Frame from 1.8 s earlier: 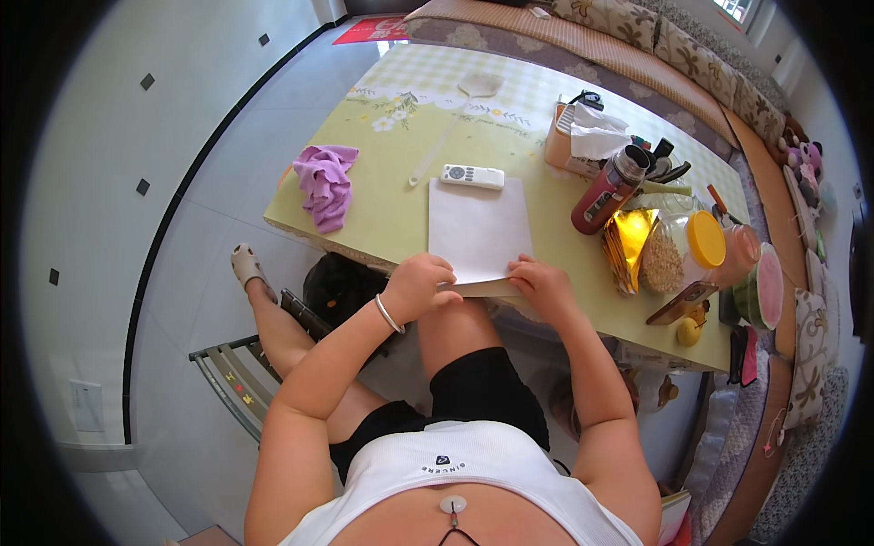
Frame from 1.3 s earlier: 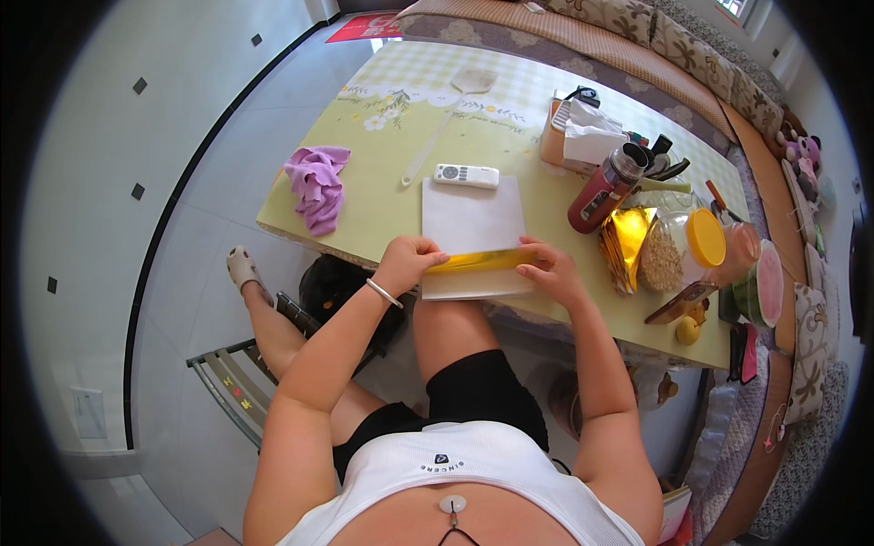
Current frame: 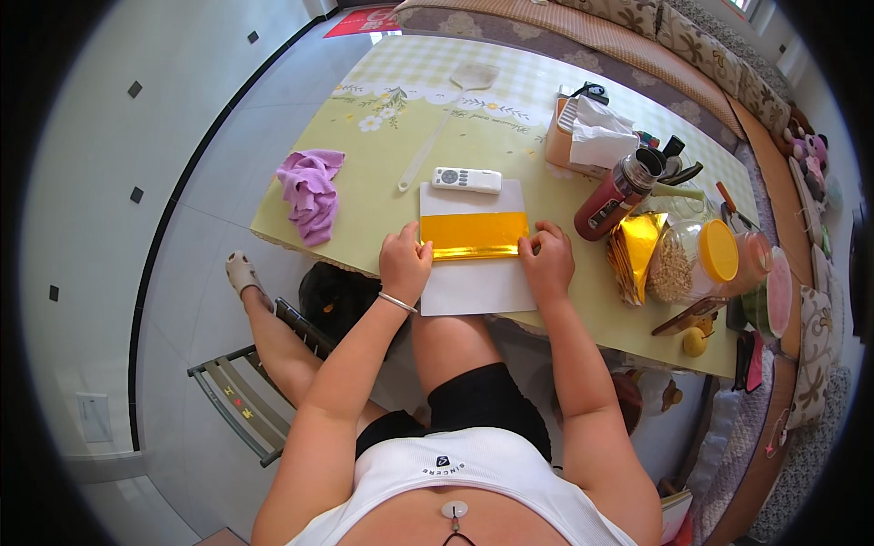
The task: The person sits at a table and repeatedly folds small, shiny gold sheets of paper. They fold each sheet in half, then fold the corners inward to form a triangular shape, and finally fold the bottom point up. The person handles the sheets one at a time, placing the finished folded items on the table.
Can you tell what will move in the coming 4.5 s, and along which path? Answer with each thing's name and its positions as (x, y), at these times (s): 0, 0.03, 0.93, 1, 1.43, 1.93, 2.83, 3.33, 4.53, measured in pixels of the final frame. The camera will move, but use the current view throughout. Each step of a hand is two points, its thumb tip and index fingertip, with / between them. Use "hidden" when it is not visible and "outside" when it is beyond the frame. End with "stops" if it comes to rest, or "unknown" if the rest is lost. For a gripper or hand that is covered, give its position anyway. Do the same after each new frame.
gold foil paper sheet with white back: (474, 233) (474, 233) (475, 230) (474, 230) (471, 233) (471, 233) (475, 247) (476, 240) (482, 275)
left hand: (427, 245)/(417, 225) (427, 245)/(417, 225) (473, 299)/(471, 240) (470, 300)/(466, 240) (416, 240)/(406, 215) (421, 235)/(417, 230) (432, 255)/(419, 252) (450, 263)/(468, 249) (436, 257)/(453, 258)
right hand: (524, 241)/(533, 250) (524, 241)/(533, 250) (477, 268)/(485, 228) (470, 284)/(478, 238) (530, 233)/(540, 212) (514, 228)/(515, 214) (519, 243)/(525, 250) (470, 281)/(474, 245) (516, 265)/(519, 224)

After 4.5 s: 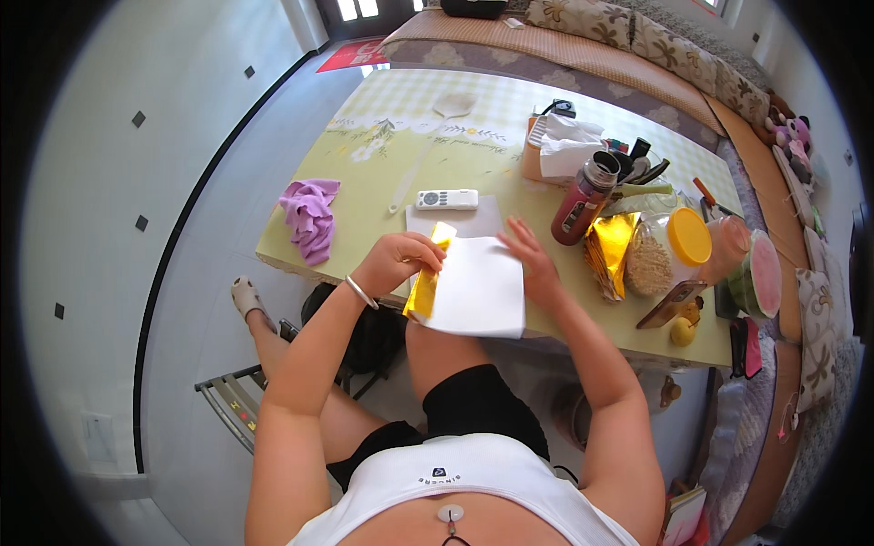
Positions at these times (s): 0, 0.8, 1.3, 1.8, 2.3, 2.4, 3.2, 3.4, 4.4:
gold foil paper sheet with white back: (467, 283) (460, 278) (460, 270) (459, 270) (459, 271) (460, 273) (449, 249) (450, 247) (448, 257)
left hand: (422, 268)/(437, 267) (435, 293)/(436, 287) (439, 273)/(432, 248) (472, 319)/(465, 273) (464, 323)/(458, 272) (445, 324)/(438, 273) (467, 281)/(460, 277) (464, 272)/(455, 277) (409, 275)/(417, 264)
right hand: (499, 273)/(497, 234) (486, 288)/(494, 286) (497, 269)/(508, 272) (499, 267)/(509, 272) (469, 309)/(475, 267) (484, 308)/(488, 268) (490, 268)/(494, 266) (484, 260)/(493, 259) (462, 323)/(451, 281)

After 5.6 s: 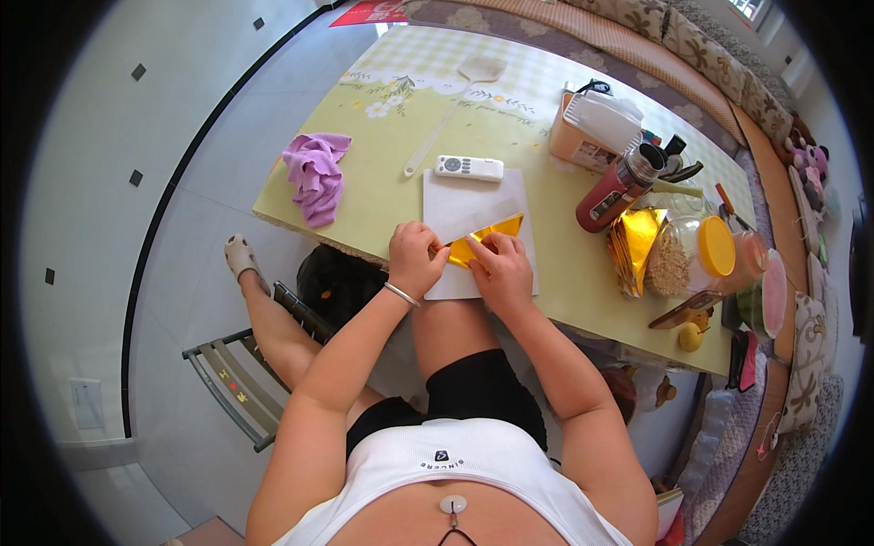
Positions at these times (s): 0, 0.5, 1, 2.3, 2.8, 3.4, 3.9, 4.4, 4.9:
gold foil paper sheet with white back: (474, 239) (472, 241) (473, 238) (482, 253) (473, 272) (466, 301) (453, 266) (448, 278) (544, 264)
left hand: (444, 250)/(435, 250) (438, 268)/(434, 262) (459, 273)/(457, 261) (464, 255)/(468, 241) (434, 286)/(437, 261) (421, 290)/(428, 280) (399, 281)/(400, 278) (396, 290)/(398, 280) (492, 294)/(490, 291)
right hand: (476, 263)/(471, 239) (474, 264)/(469, 239) (472, 264)/(469, 238) (493, 237)/(482, 217) (519, 272)/(509, 243) (512, 298)/(506, 282) (505, 280)/(509, 276) (501, 284)/(499, 277) (614, 290)/(599, 285)

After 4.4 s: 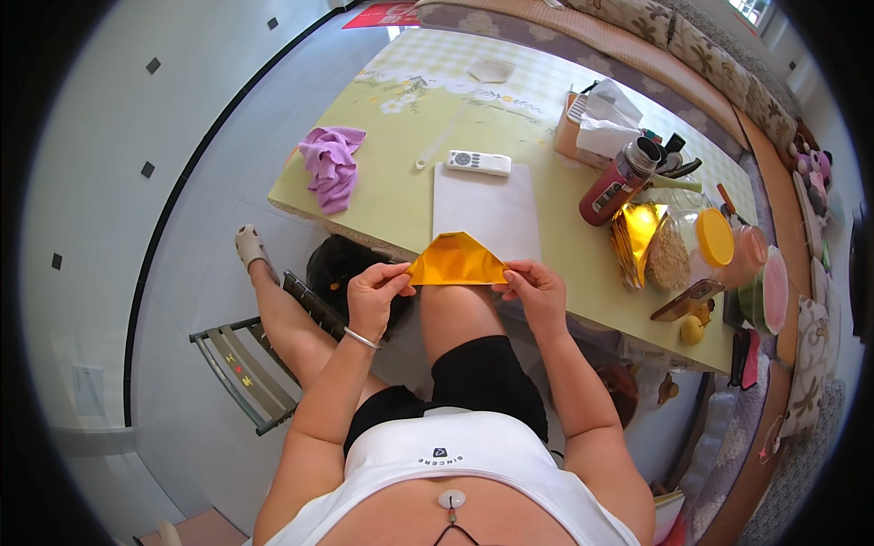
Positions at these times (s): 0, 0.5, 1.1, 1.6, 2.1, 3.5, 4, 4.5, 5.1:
gold foil paper sheet with white back: (456, 262) (548, 251) (636, 229) stops
left hand: (406, 274)/(408, 264) (498, 279)/(497, 275) (632, 245)/(628, 250) (459, 286)/(456, 264) (462, 269)/(461, 265) (440, 218)/(432, 203) (450, 211)/(459, 196) (477, 227)/(469, 214) (435, 222)/(421, 191)
right hand: (507, 271)/(505, 264) (616, 279)/(602, 275) (651, 321)/(637, 315) (565, 287)/(561, 283) (533, 262)/(533, 252) (522, 218)/(535, 223) (523, 218)/(534, 220) (477, 251)/(482, 217) (505, 263)/(523, 221)

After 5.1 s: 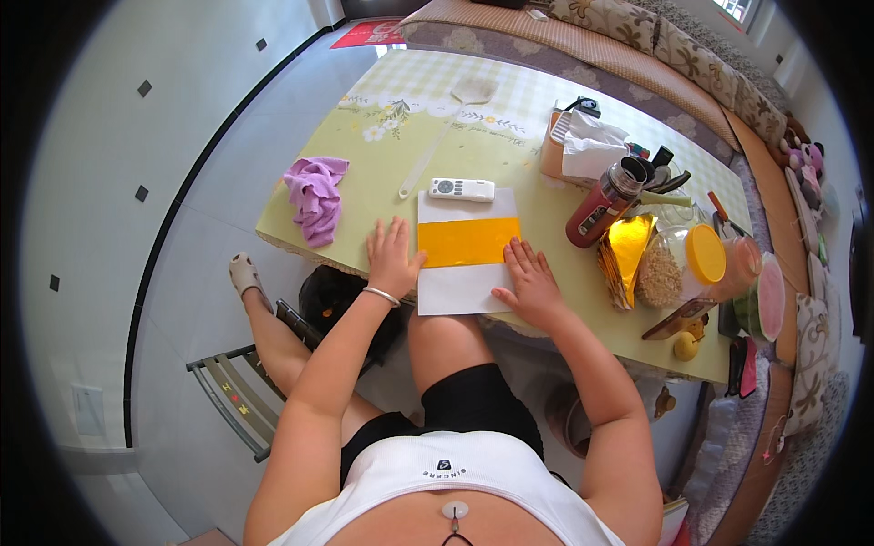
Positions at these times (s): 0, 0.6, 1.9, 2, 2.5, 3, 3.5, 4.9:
gold foil paper sheet with white back: (468, 239) (472, 238) (474, 257) (474, 255) (471, 258) (475, 242) (473, 281) (476, 262)
left hand: (422, 251)/(407, 219) (427, 236)/(425, 233) (432, 262)/(436, 244) (446, 263)/(466, 248) (406, 278)/(435, 257) (487, 251)/(482, 253) (433, 268)/(449, 274) (457, 261)/(454, 235)
right hand: (493, 290)/(511, 246) (511, 239)/(517, 226) (520, 253)/(526, 255) (522, 256)/(528, 253) (508, 279)/(510, 249) (513, 250)/(510, 240) (519, 286)/(507, 269) (513, 258)/(526, 262)

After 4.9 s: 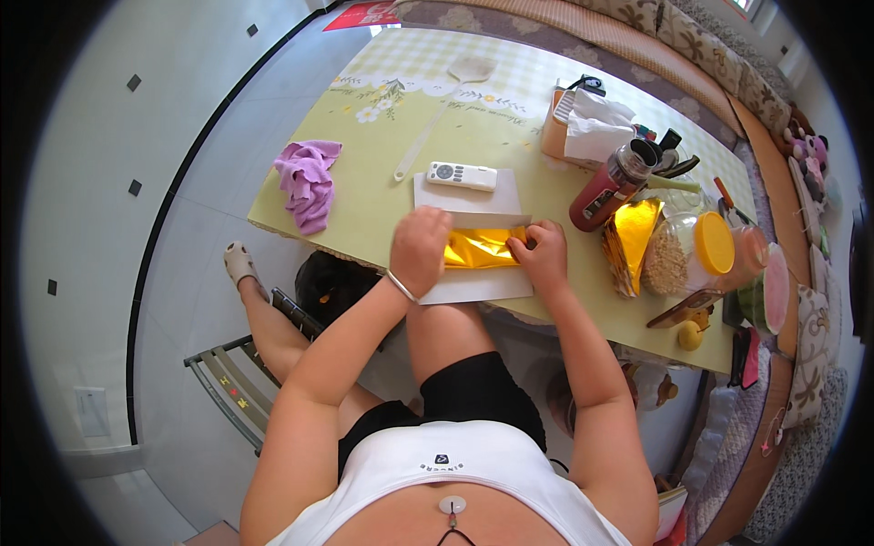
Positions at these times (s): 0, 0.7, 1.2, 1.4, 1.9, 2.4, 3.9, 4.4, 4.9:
gold foil paper sheet with white back: (474, 246) (472, 244) (477, 243) (479, 230) (456, 224) (458, 224) (459, 252) (459, 254) (470, 258)
left hand: (454, 245)/(450, 218) (485, 301)/(483, 245) (449, 288)/(453, 236) (449, 261)/(449, 217) (471, 250)/(461, 256) (470, 247)/(463, 253) (434, 263)/(432, 235) (441, 274)/(438, 264) (445, 253)/(442, 237)
right hand: (513, 242)/(527, 246) (512, 241)/(524, 215) (517, 270)/(512, 244) (513, 259)/(511, 252) (496, 247)/(500, 235) (466, 288)/(481, 239) (467, 277)/(475, 273) (464, 276)/(456, 250) (492, 224)/(469, 194)

